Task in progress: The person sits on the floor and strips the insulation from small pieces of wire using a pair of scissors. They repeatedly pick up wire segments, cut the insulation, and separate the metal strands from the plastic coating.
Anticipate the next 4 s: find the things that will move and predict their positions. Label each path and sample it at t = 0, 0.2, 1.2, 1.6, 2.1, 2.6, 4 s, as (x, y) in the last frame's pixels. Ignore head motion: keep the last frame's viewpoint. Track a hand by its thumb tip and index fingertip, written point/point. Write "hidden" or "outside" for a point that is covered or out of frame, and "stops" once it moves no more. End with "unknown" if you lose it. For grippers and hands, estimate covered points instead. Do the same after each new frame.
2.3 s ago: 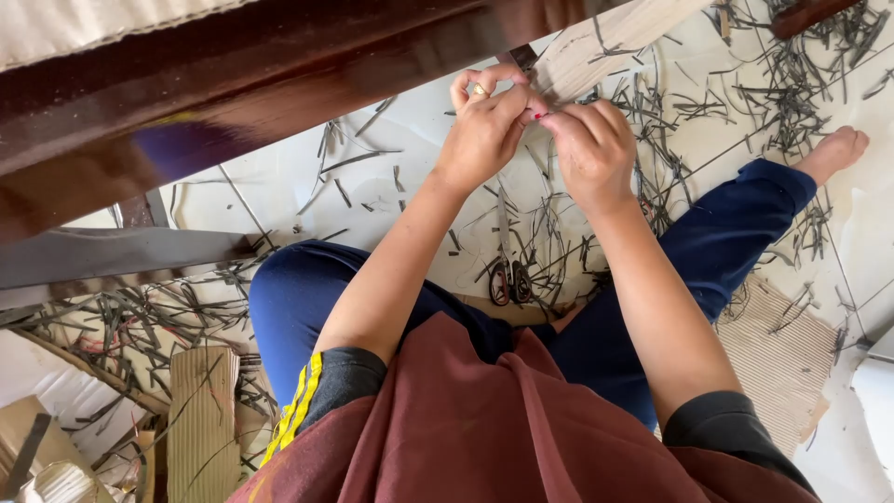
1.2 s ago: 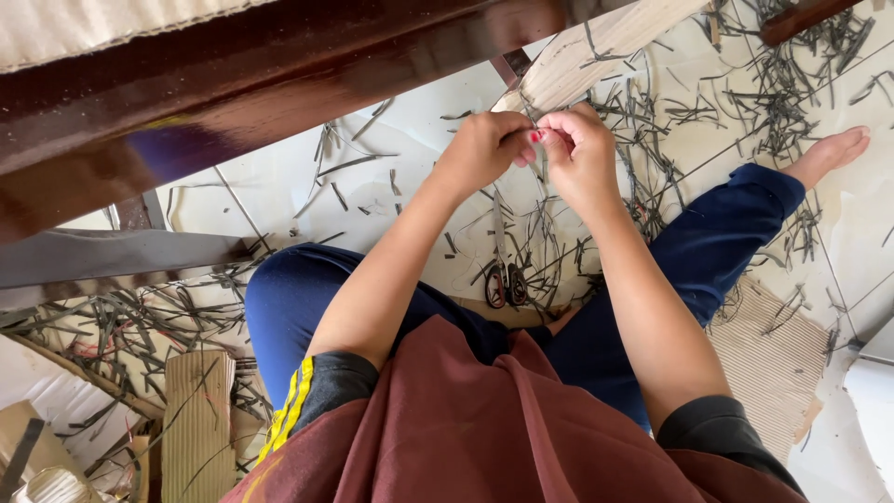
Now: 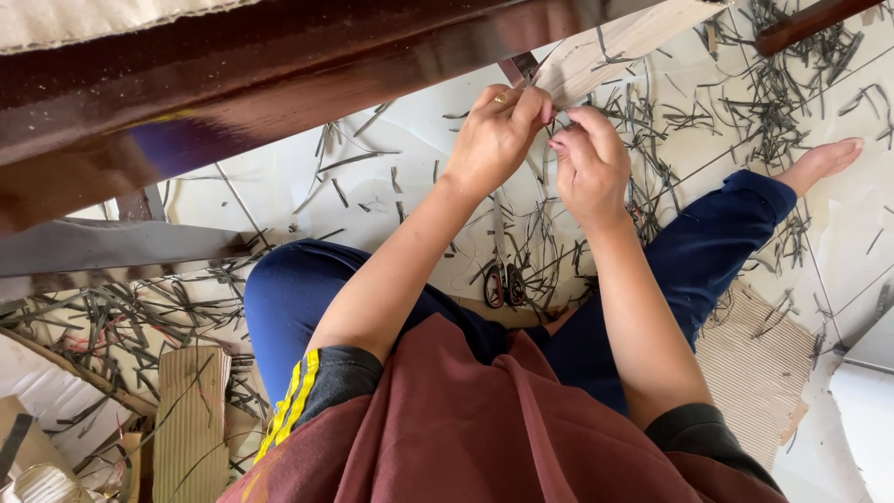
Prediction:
black-handled scissors: (500, 260) (500, 260) (500, 260) (500, 260) (500, 260) (500, 260) (550, 206)
thin dark tying string: (552, 120) (547, 120) (543, 119) (546, 119) (545, 114) (542, 144) (529, 126)
left hand: (527, 106)/(535, 117) (523, 111)/(540, 105) (546, 130)/(524, 99) (534, 123)/(512, 103) (524, 130)/(518, 117) (543, 132)/(543, 130) (509, 133)/(523, 145)
right hand: (564, 132)/(559, 135) (557, 123)/(552, 126) (552, 131)/(548, 128) (560, 131)/(570, 119) (569, 117)/(589, 116) (547, 157)/(563, 151) (561, 256)/(523, 246)

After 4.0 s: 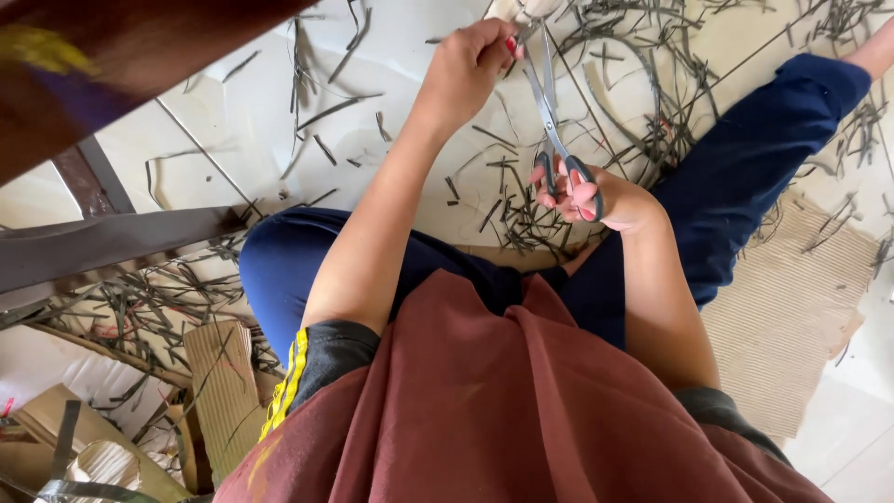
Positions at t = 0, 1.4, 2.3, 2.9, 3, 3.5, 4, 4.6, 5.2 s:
black-handled scissors: (553, 136) (599, 200) (600, 187) stops
thin dark tying string: (522, 38) (511, 161) (539, 199) (538, 183) (535, 178) (527, 147) (543, 79) (549, 22) (539, 38)
left hand: (500, 51)/(517, 63) (495, 158)/(505, 165) (544, 181)/(545, 179) (535, 165)/(532, 134) (530, 157)/(523, 126) (515, 134)/(503, 111) (439, 82)/(426, 64) (453, 55)/(435, 20) (458, 43)/(468, 2)
right hand: (571, 192)/(531, 183) (580, 216)/(593, 240) (525, 218)/(539, 219) (539, 218)/(541, 216) (541, 211)/(545, 196) (544, 158)/(541, 156) (636, 78)/(639, 69) (574, 6)/(558, 11) (548, 31)/(529, 22)

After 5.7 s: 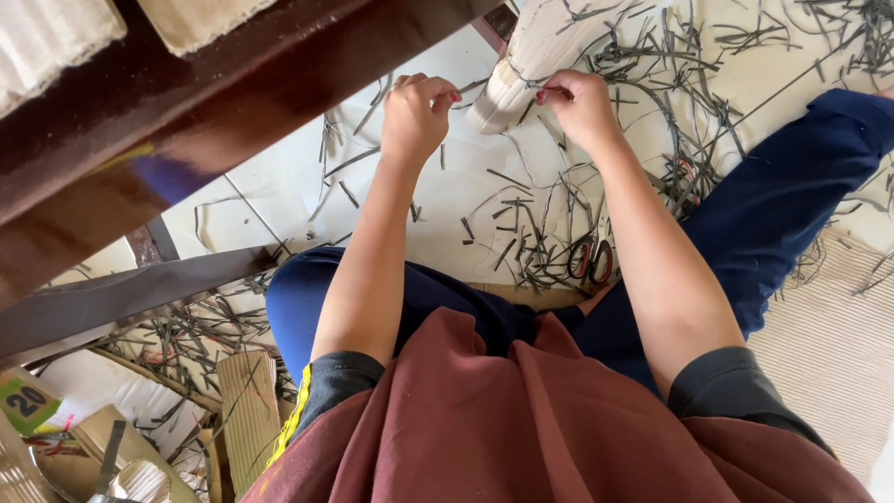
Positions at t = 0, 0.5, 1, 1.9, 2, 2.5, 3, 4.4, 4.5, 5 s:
thin dark tying string: (482, 88) (521, 125) (514, 134) (497, 126) (497, 127) (506, 135) (504, 131) (499, 121) stops
left hand: (440, 95)/(455, 101) (508, 158)/(512, 165) (495, 128)/(516, 124) (476, 126)/(470, 67) (480, 127)/(465, 60) (494, 130)/(488, 124) (469, 130)/(493, 139) (482, 114)/(480, 106) (491, 122)/(470, 103) (497, 115)/(483, 98)
right hand: (543, 95)/(534, 95) (531, 118)/(526, 119) (517, 153)/(517, 153) (513, 120)/(506, 117) (519, 123)/(507, 115) (518, 130)/(508, 133) (524, 128)/(522, 132) (527, 120)/(515, 130) (522, 116)/(514, 127) (509, 131)/(507, 131)

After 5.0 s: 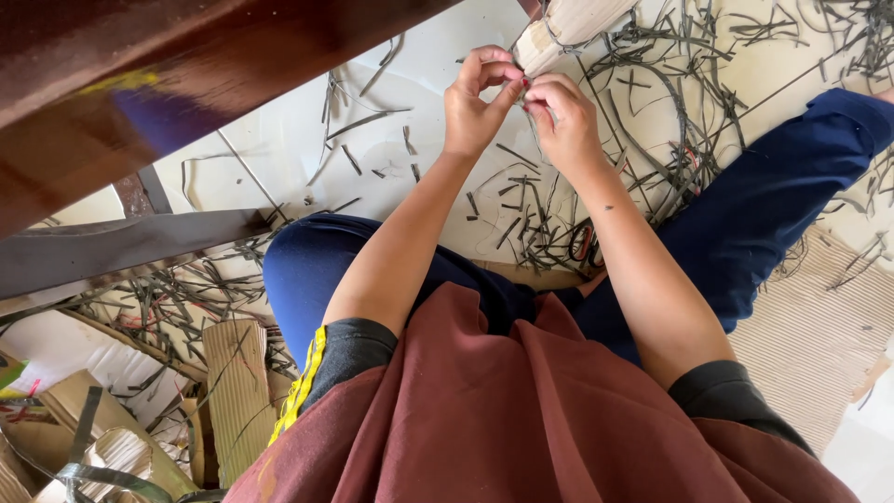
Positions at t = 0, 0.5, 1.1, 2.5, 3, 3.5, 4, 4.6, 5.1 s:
black-handled scissors: (587, 238) (587, 238) (587, 238) (587, 238) (587, 238) (587, 238) (587, 238) (614, 223) (536, 180)
thin dark tying string: (525, 87) (529, 89) (523, 81) (529, 90) (517, 76) (515, 105) (521, 111) (510, 102) (502, 83)
left hand: (520, 81)/(508, 61) (519, 83)/(501, 58) (516, 81)/(504, 57) (522, 96)/(508, 53) (481, 60)/(457, 69) (517, 123)/(530, 112) (496, 114)/(509, 126) (488, 105)/(508, 113) (472, 97)/(495, 104)
right hand: (530, 100)/(529, 98) (537, 98)/(520, 106) (528, 84)/(520, 90) (536, 90)/(527, 86) (554, 85)/(544, 78) (525, 114)/(516, 105) (601, 203)/(597, 198) (597, 240)/(612, 253) (536, 207)/(523, 205)

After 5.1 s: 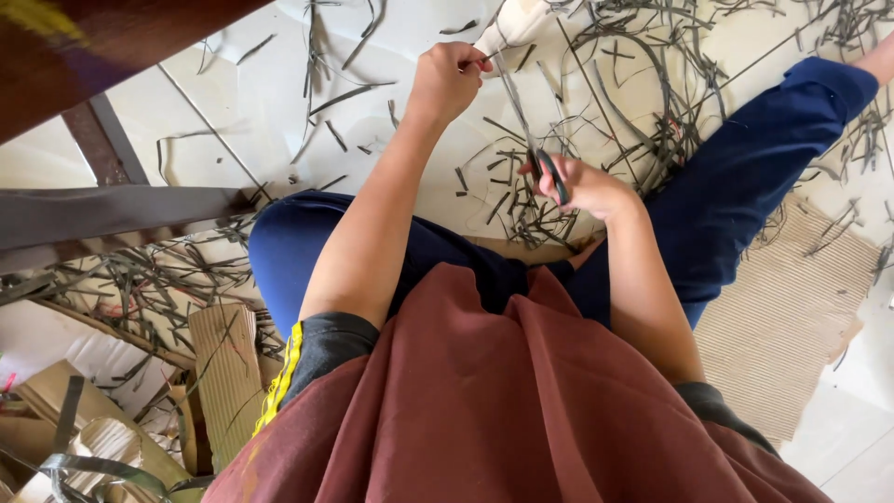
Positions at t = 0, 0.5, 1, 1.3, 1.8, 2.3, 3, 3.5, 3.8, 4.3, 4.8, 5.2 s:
black-handled scissors: (534, 145) (521, 130) (534, 133) (593, 178) (625, 193) (653, 206) stops
thin dark tying string: (493, 53) (487, 59) (476, 72) (489, 97) hidden hidden hidden hidden hidden hidden hidden hidden
flat dark gray plastic strip: hidden hidden hidden hidden hidden hidden hidden hidden hidden (642, 127) (615, 151) (613, 166)
left hand: (463, 69)/(486, 75) (451, 80)/(486, 83) (442, 84)/(471, 92) (465, 98)/(481, 104) (494, 203)/(502, 194) (533, 222)/(545, 209) (553, 217)/(560, 221) (537, 272)/(554, 265) (528, 275)/(544, 267) (535, 266)/(553, 265) (537, 223)/(550, 204) (553, 238)/(570, 223)
right hand: (530, 179)/(516, 178) (533, 153)/(543, 172) (549, 154)/(530, 180) (591, 186)/(592, 203) (573, 190)/(578, 187) (600, 187)/(597, 187) (695, 167)/(700, 167) (563, 179)/(569, 184) (586, 146)/(601, 141) (592, 124)/(600, 103) (622, 154)/(623, 142) (623, 166)/(628, 155)

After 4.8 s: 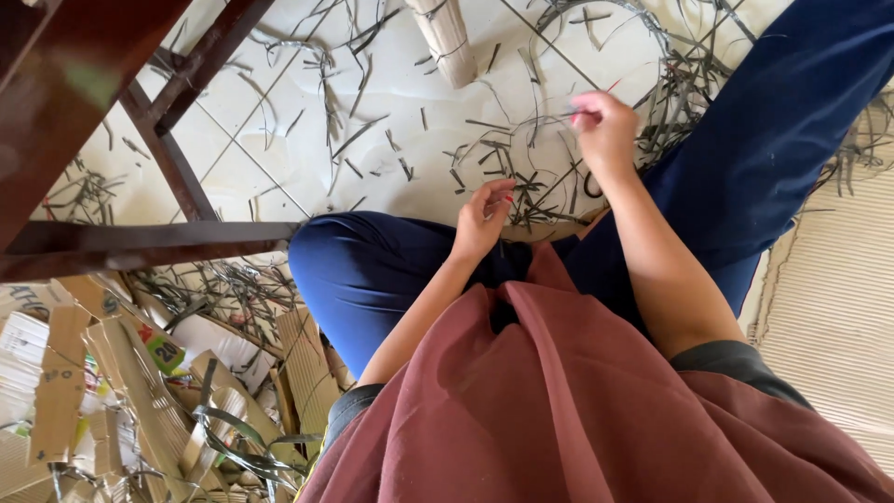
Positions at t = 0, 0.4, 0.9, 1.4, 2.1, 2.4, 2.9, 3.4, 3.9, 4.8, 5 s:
flat dark gray plastic strip: (567, 115) (567, 130) (504, 200) (503, 191) (502, 187) (500, 185) (500, 193) (498, 193) (498, 191) (489, 188) (487, 186)
left hand: (503, 201)/(511, 181) (511, 210)/(521, 193) (507, 193)/(511, 181) (497, 197)/(506, 192) (493, 193)/(507, 189) (495, 195)/(504, 188) (495, 193)/(503, 191) (493, 192)/(504, 193) (492, 191)/(497, 186) (489, 194)/(490, 182) (488, 191)/(489, 182)
right hand: (578, 115)/(570, 103) (576, 126)/(579, 114) (498, 179)/(494, 156) (494, 187)/(501, 164) (498, 192)/(510, 180) (498, 191)/(508, 179) (495, 197)/(502, 185) (499, 195)/(506, 188) (503, 185)/(507, 184) stops

